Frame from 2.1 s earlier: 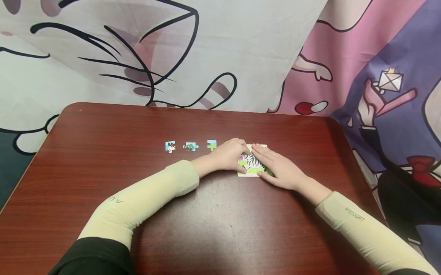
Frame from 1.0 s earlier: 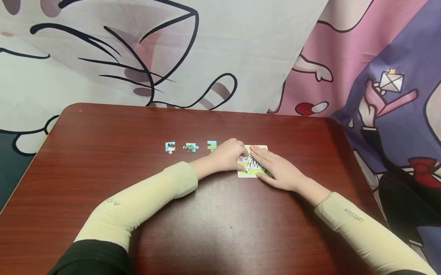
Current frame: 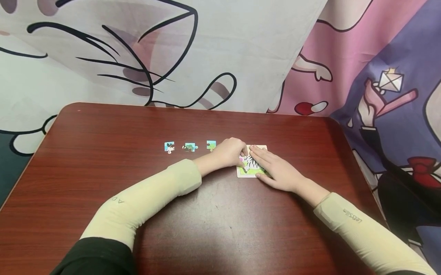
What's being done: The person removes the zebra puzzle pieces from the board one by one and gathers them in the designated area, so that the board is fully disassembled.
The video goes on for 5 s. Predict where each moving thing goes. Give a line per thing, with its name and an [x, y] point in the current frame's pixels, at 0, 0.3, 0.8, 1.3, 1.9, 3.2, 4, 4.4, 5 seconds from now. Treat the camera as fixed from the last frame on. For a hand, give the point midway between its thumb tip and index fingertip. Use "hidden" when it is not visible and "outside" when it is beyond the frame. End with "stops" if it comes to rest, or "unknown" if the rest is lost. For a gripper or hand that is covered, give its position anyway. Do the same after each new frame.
puzzle piece with pink zebra muzzle: [245, 160] [244, 159] [243, 160] [245, 158] [246, 159] [222, 161] [183, 172] [170, 169] [167, 167]
left hand: [245, 162] [245, 161] [245, 160] [245, 157] [245, 161] [220, 160] [181, 171] [167, 169] [166, 166]

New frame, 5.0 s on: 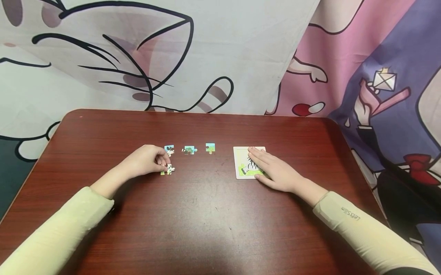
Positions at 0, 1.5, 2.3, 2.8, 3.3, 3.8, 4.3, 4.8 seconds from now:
left hand: [166, 169] [215, 158] [242, 153] [249, 156] [250, 161] stops

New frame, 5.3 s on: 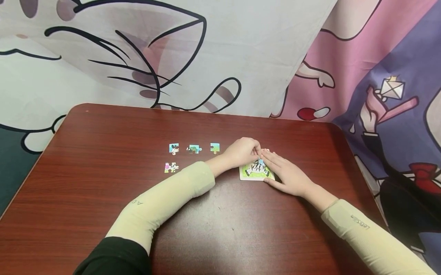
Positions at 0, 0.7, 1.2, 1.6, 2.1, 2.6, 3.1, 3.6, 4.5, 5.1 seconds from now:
puzzle piece with zebra stripes: [258, 163] [258, 163] [241, 160] [219, 160] [197, 164] [194, 167] stops
left hand: [260, 156] [257, 155] [240, 151] [218, 152] [195, 156] [193, 159] [190, 158] [190, 159] [221, 156] [243, 158]

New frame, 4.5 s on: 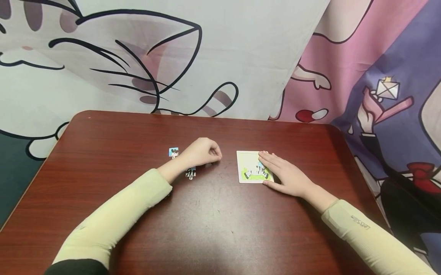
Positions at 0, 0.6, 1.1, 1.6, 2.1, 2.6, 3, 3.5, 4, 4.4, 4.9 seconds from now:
left hand: [220, 159] [242, 161] [252, 159] [256, 161] [258, 164] [260, 167] [260, 167] [261, 163] stops

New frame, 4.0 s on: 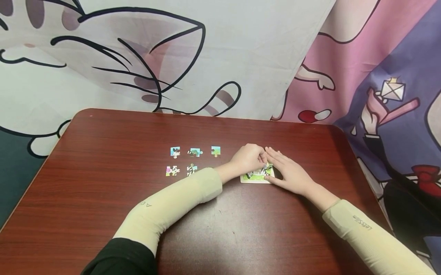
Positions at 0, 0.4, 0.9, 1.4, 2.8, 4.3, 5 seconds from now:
puzzle piece with zebra rump and grass: [267, 166] [267, 166] [267, 166] [267, 166] [236, 165] [216, 170] [217, 172]
left hand: [264, 164] [263, 164] [264, 165] [264, 165] [234, 162] [211, 166] [213, 163]

